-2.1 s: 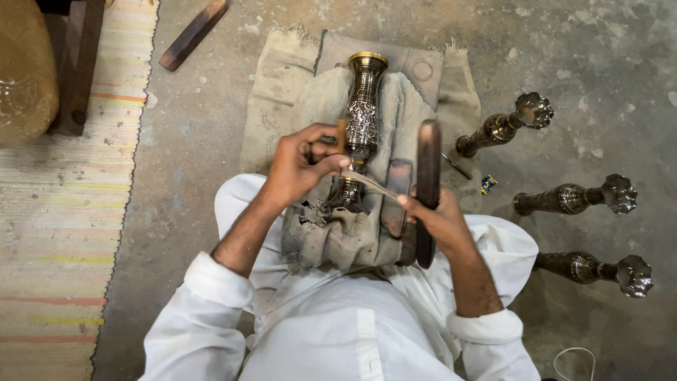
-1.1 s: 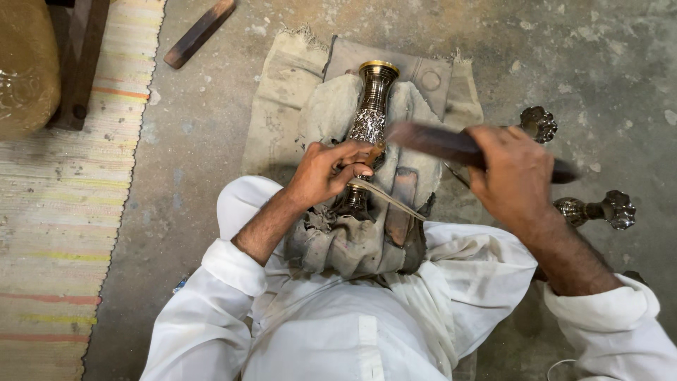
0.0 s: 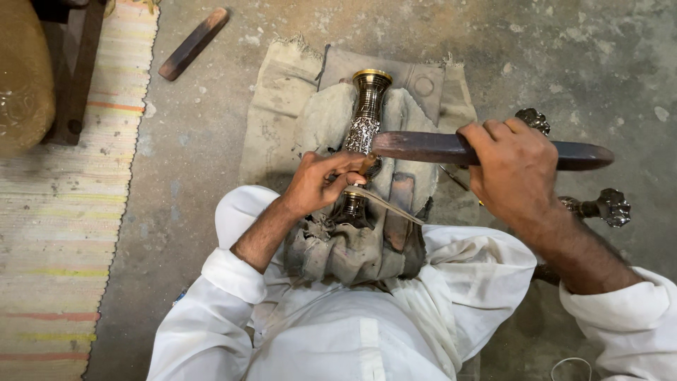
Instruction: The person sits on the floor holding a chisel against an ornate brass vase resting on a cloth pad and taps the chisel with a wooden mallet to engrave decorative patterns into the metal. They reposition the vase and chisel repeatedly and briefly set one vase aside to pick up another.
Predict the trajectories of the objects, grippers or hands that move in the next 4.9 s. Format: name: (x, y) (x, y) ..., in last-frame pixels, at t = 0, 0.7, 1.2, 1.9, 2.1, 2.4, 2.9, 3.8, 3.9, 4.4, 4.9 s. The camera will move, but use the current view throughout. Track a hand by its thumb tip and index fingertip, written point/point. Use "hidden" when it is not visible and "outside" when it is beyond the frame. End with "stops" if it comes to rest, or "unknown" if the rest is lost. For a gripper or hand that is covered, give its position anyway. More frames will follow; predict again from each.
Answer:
dark wooden mallet stick: (493, 150) (502, 150) (468, 170) (462, 147) (458, 147) (468, 164) (463, 162) (468, 162) (476, 166) (440, 183) (460, 181)
small wooden-handled chisel: (366, 169) (366, 168) (373, 174) (372, 174) (371, 175) (371, 176) (371, 177) (369, 176) (365, 173) (378, 179) (379, 181)
thin beige cloth strap: (385, 203) (385, 203) (394, 208) (395, 208) (395, 209) (395, 210) (394, 209) (394, 209) (393, 209) (398, 212) (399, 213)
left hand: (350, 174)/(365, 151) (358, 173)/(360, 150) (369, 192)/(370, 165) (368, 193)/(368, 169) (368, 192)/(369, 165) (366, 193)/(367, 166) (366, 195)/(369, 169) (364, 192)/(365, 166) (364, 185)/(363, 162) (376, 202)/(375, 177) (376, 203)/(374, 178)
right hand: (476, 159)/(470, 135) (482, 158)/(469, 133) (457, 179)/(459, 159) (460, 170)/(460, 147) (458, 171)/(456, 150) (457, 172)/(457, 154) (453, 174)/(458, 153) (460, 174)/(456, 151) (463, 178)/(457, 157) (431, 205)/(440, 189) (451, 190)/(451, 170)

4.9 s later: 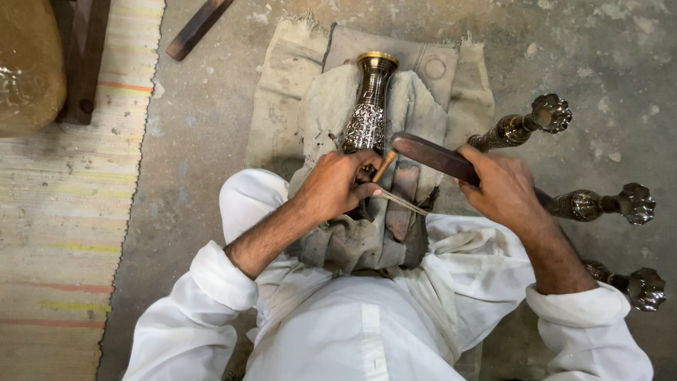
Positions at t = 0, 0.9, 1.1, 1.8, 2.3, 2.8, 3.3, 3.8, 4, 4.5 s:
dark wooden mallet stick: (469, 170) (474, 143) (470, 160) (474, 158) (474, 152) (477, 114) (443, 153) (454, 147) (415, 174) (376, 192)
small wooden-handled chisel: (383, 168) (380, 167) (379, 168) (375, 169) (372, 167) (365, 164) (359, 164) (347, 155) (333, 150) (315, 140)
thin beige cloth strap: (402, 202) (400, 200) (399, 200) (398, 199) (398, 199) (397, 198) (395, 196) (393, 195) (378, 188) (386, 192)
left hand: (379, 191)/(378, 165) (375, 189)/(378, 164) (374, 188)/(378, 163) (368, 190)/(372, 164) (365, 187)/(371, 159) (359, 183)/(366, 163) (357, 179)/(362, 159) (352, 171)/(354, 151) (339, 166)/(338, 147) (330, 152)/(324, 138)
right hand: (459, 180)/(460, 158) (457, 171)/(469, 153) (461, 169)/(467, 147) (462, 167)/(463, 142) (461, 157)/(465, 137) (456, 149)/(464, 123) (432, 177)/(444, 161) (445, 162)/(446, 144) (393, 208)/(405, 177) (367, 221)/(386, 205)

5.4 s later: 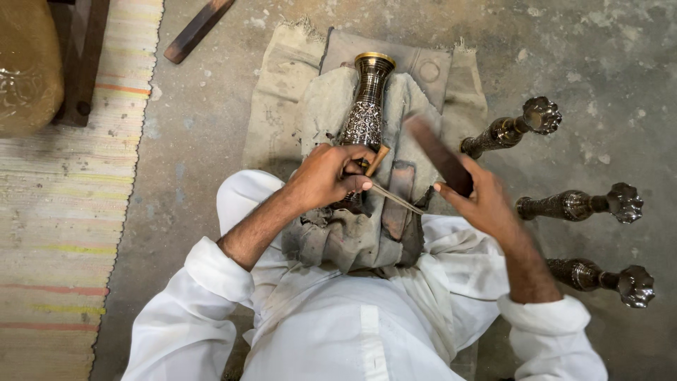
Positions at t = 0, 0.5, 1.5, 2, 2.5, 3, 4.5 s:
dark wooden mallet stick: (449, 166) (456, 162) (465, 146) (465, 143) (443, 154) (459, 148) (466, 146)
right hand: (437, 189)/(449, 162) (445, 175)/(447, 152) (454, 157)/(457, 139) (455, 153)/(449, 132) (434, 179)/(444, 166) (443, 174)/(454, 156) (456, 165)/(470, 151)

